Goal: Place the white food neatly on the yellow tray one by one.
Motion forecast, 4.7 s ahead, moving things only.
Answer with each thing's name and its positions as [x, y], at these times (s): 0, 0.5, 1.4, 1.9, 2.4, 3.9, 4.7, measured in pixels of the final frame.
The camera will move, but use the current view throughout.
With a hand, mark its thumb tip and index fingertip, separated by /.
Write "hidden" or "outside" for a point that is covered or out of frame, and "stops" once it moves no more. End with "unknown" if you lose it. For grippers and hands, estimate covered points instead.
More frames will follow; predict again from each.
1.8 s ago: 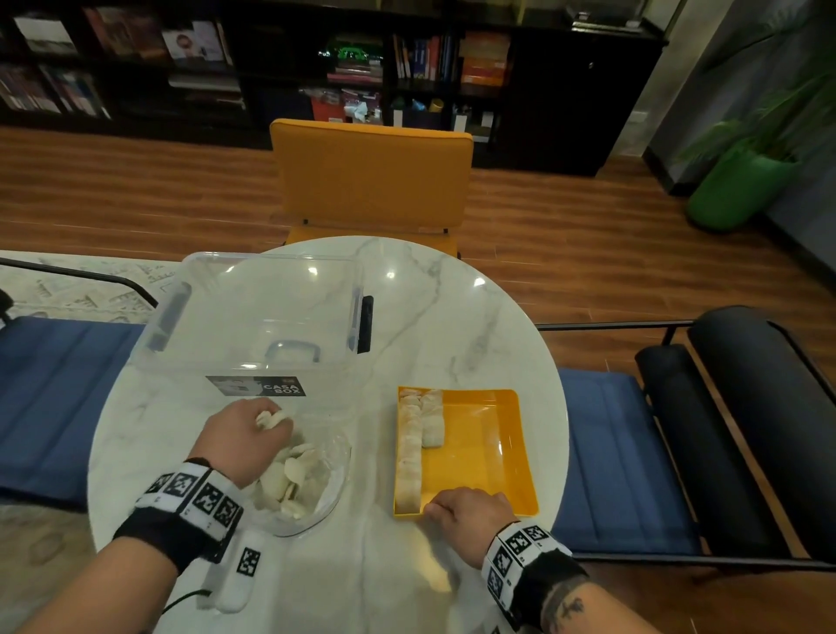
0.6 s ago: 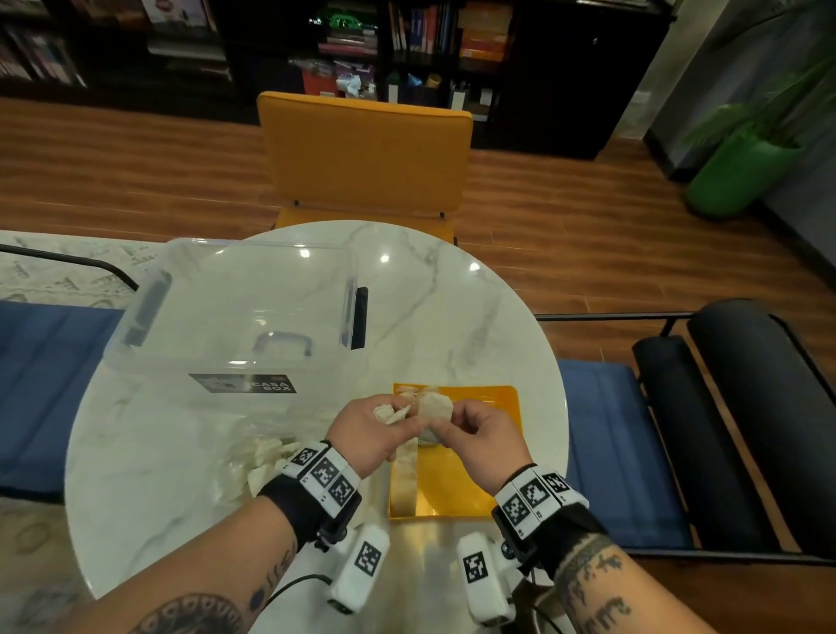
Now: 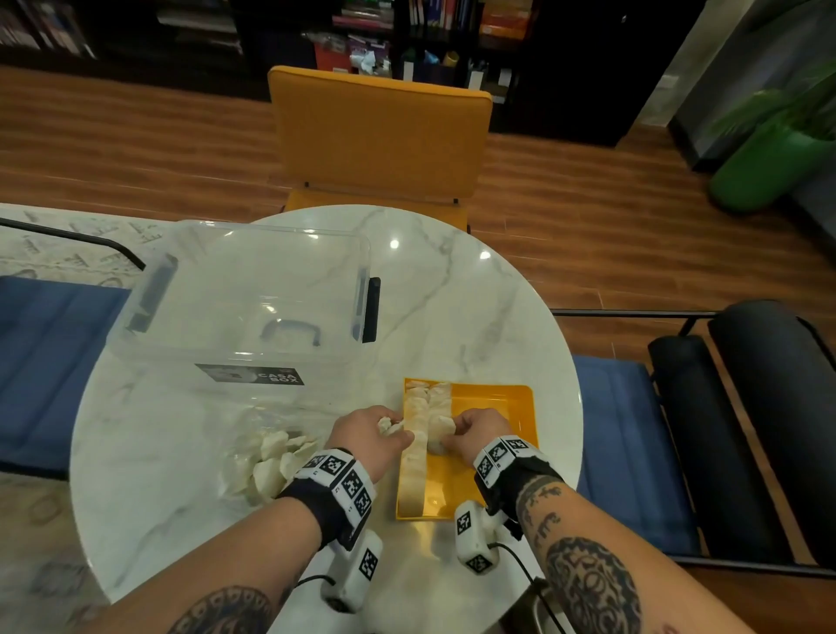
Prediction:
white dumpling: [388, 426] [389, 426] [431, 404] [449, 425] [442, 445] hidden hidden
white dumpling: hidden hidden [400, 406] [380, 420] [384, 434] [416, 429] [438, 412]
left hand: [409, 427]/[397, 413] [410, 428]/[396, 417] [446, 389]/[442, 409] [408, 416]/[400, 425] [412, 445]/[399, 431] [444, 447]/[449, 439] [433, 430]/[428, 410]
right hand: [440, 439]/[448, 437] [440, 442]/[453, 431] [445, 394]/[443, 400] [458, 424]/[461, 429] [449, 447]/[453, 441] [427, 427]/[430, 427] [434, 415]/[435, 407]

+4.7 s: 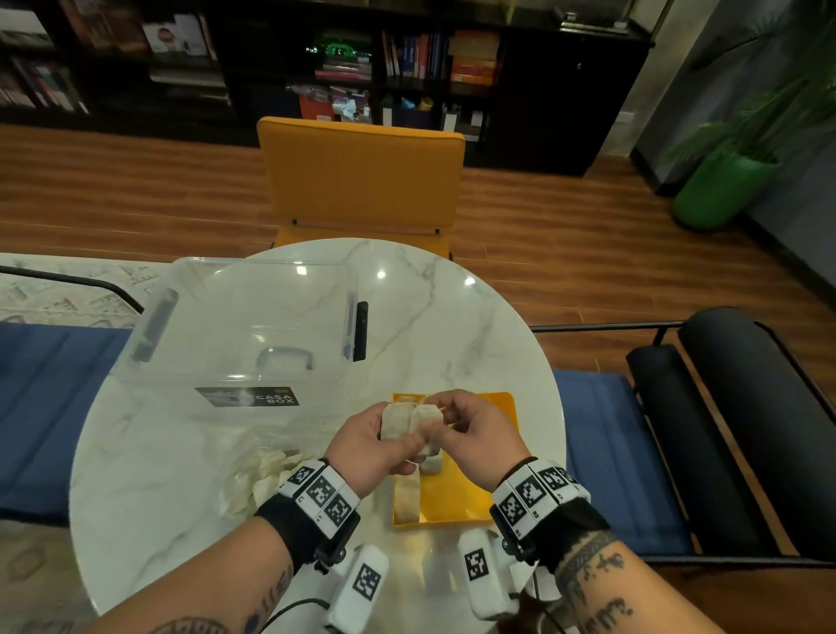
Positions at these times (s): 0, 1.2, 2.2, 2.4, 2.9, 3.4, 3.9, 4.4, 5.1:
white dumpling: [426, 421] [432, 466] [432, 469] [432, 469] hidden hidden hidden hidden hidden
white dumpling: [396, 420] [380, 449] [426, 428] [437, 437] [434, 479] stops
left hand: [422, 436]/[417, 419] [401, 454]/[382, 447] [421, 440]/[418, 441] [400, 442]/[401, 438] [402, 467]/[397, 436] [398, 468]/[394, 438] [390, 461]/[390, 446] [283, 484]/[275, 474] [249, 453]/[246, 458]
right hand: [422, 422]/[422, 415] [436, 460]/[442, 451] [424, 433]/[429, 432] [444, 435]/[449, 440] [436, 478]/[437, 472] [437, 473]/[445, 458] [427, 516]/[432, 522] stops

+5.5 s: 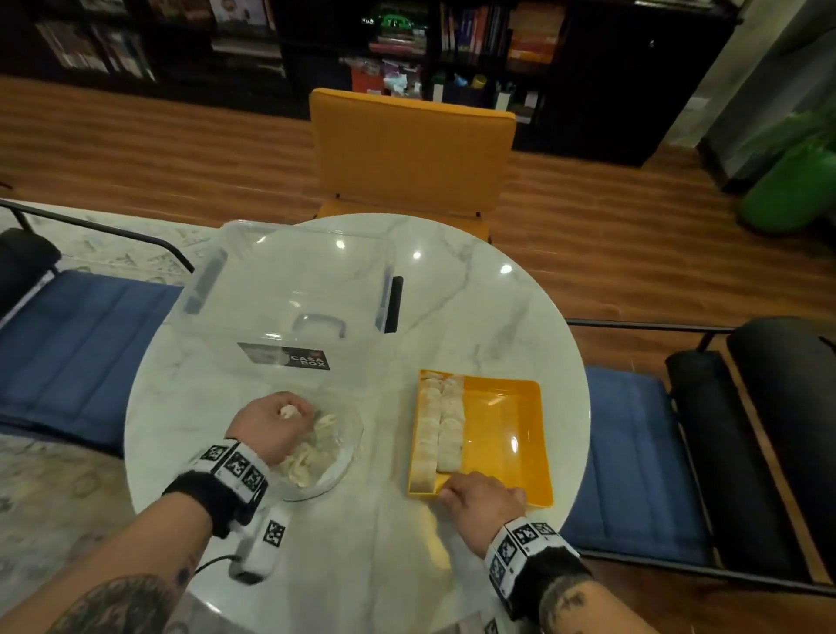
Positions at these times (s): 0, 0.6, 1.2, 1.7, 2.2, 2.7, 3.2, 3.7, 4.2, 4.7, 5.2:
white dumpling: [290, 413] [295, 408] [428, 423] [449, 422] [455, 462] [449, 460] [446, 467] [446, 467] [446, 467] hidden hidden
white dumpling: hidden hidden [400, 397] [402, 401] [402, 426] [398, 421] [412, 405] [434, 415] [452, 428] [450, 475] [448, 475]
white dumpling: hidden hidden hidden hidden hidden hidden hidden [413, 409] [403, 403] [400, 425] [400, 420]
left hand: [312, 415]/[312, 411] [287, 392]/[288, 403] [425, 406]/[422, 409] [426, 406]/[422, 412] [422, 435]/[411, 421] [423, 432]/[407, 416] [425, 436]/[431, 403] [436, 420]/[432, 416] [423, 414]/[418, 409] [422, 444]/[407, 429] [419, 432]/[405, 420]
right hand: [446, 486]/[445, 492] [443, 489]/[449, 499] [430, 409]/[432, 408] [449, 417]/[454, 419] [458, 465]/[458, 457] [455, 462]/[460, 448] [419, 404]/[424, 405] [433, 403]/[436, 390] [458, 417]/[459, 420] [453, 469]/[447, 463] [448, 468]/[456, 454]

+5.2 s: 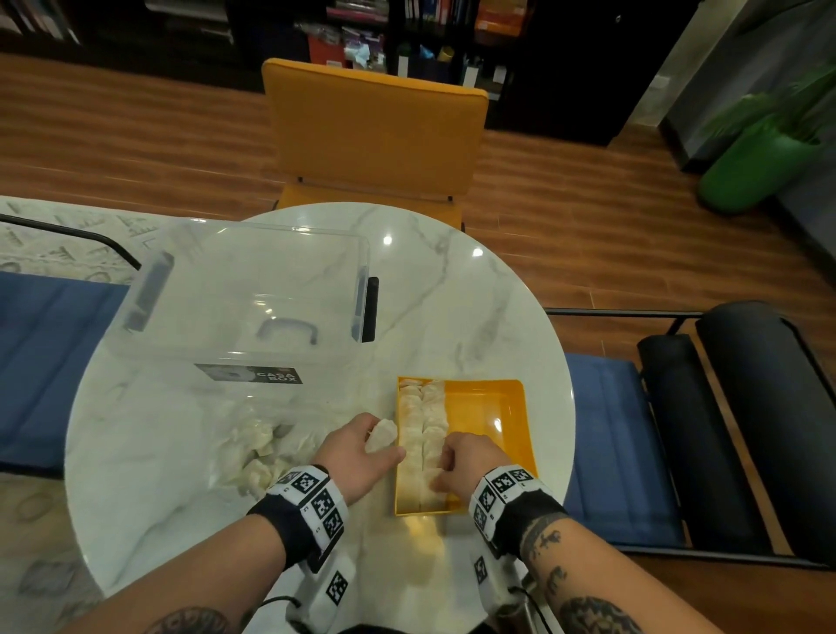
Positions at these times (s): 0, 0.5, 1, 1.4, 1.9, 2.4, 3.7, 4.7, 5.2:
white dumpling: [381, 435] [409, 413] [430, 414] [459, 402] [454, 395] [455, 396] [460, 420] [454, 397] [458, 401]
left hand: [402, 448]/[387, 435] [419, 419]/[415, 423] [410, 412]/[411, 409] [403, 423]/[387, 404] [405, 424]/[390, 409] [375, 378]/[394, 401] [401, 432]/[402, 417] [404, 435]/[391, 413] [403, 436]/[393, 420]
right hand: [434, 482]/[442, 466] [419, 408]/[424, 413] [435, 422]/[448, 432] [472, 407]/[470, 405] [462, 397]/[461, 395] [459, 394]/[460, 393] [463, 417]/[460, 419] [458, 390]/[465, 396] [459, 430]/[449, 422]

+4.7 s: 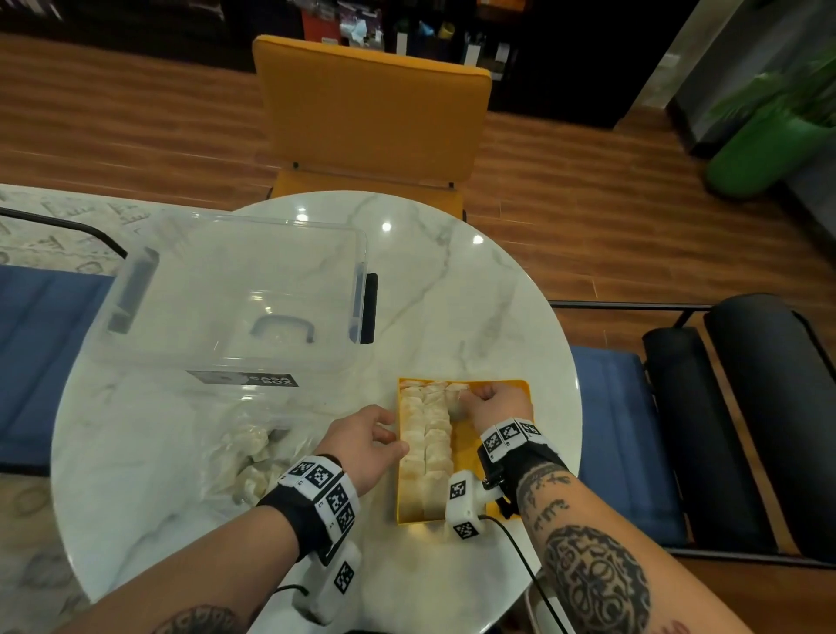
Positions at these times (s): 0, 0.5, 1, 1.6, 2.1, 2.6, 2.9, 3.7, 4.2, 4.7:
white dumpling: hidden hidden hidden hidden hidden hidden hidden [266, 448] [387, 434] [428, 445]
white dumpling: hidden hidden hidden hidden hidden hidden hidden [260, 477] [383, 466] [396, 458]
white dumpling: hidden hidden hidden hidden hidden hidden hidden [247, 422] [356, 411] [397, 412]
left hand: [405, 440]/[391, 416] [405, 441]/[394, 423] [386, 434]/[386, 433] [284, 508]/[280, 460] [285, 489]/[293, 464] [272, 475]/[282, 467] [271, 479]/[280, 442] [272, 427]/[278, 429] [380, 413]/[388, 418] [405, 439]/[428, 433]
right hand: [461, 391]/[468, 397] [463, 433]/[452, 424] [452, 478]/[453, 477] [440, 498]/[442, 511] [440, 498]/[441, 507] [441, 497]/[441, 513] [440, 496]/[441, 511] [437, 500]/[441, 518] [367, 501]/[382, 477] [437, 447]/[437, 449]

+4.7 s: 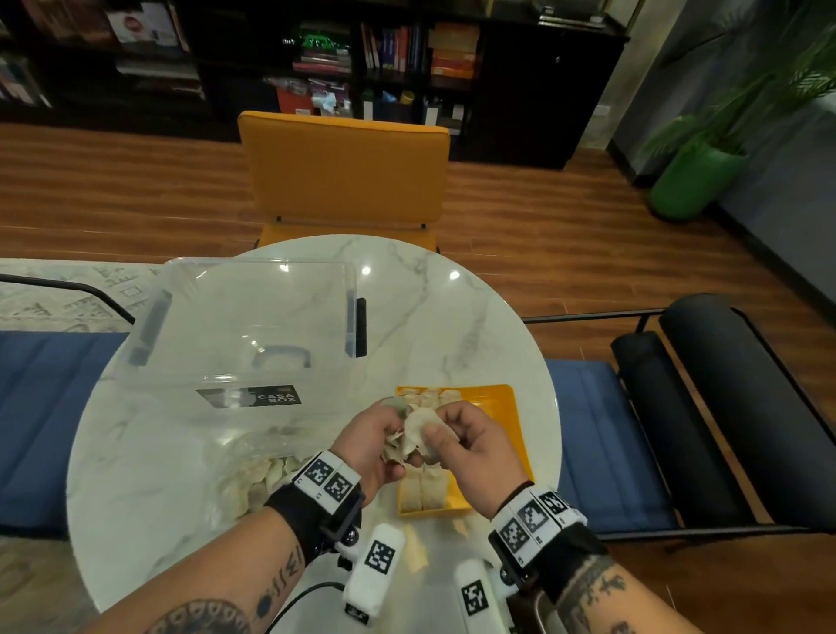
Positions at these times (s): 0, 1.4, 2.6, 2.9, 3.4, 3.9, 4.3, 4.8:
white dumpling: [422, 430] [458, 433] hidden hidden hidden hidden [452, 415] [452, 415]
white dumpling: [396, 447] hidden [409, 432] [412, 442] [433, 429] [445, 424] [461, 448] [453, 428]
white dumpling: [393, 407] [388, 430] hidden hidden [387, 426] [399, 435] [380, 438] [383, 440]
left hand: [402, 429]/[421, 422] [409, 428]/[393, 432] [395, 387]/[407, 416] [401, 402]/[412, 430] [418, 409]/[423, 413] [429, 434]/[423, 439] [404, 436]/[392, 433] [408, 441]/[396, 431]
right hand: [430, 429]/[430, 430] [466, 429]/[465, 426] [420, 445]/[414, 416] [416, 448]/[413, 438] [431, 411]/[439, 430] [450, 419]/[451, 426] [470, 442]/[468, 439] [461, 423]/[461, 418]

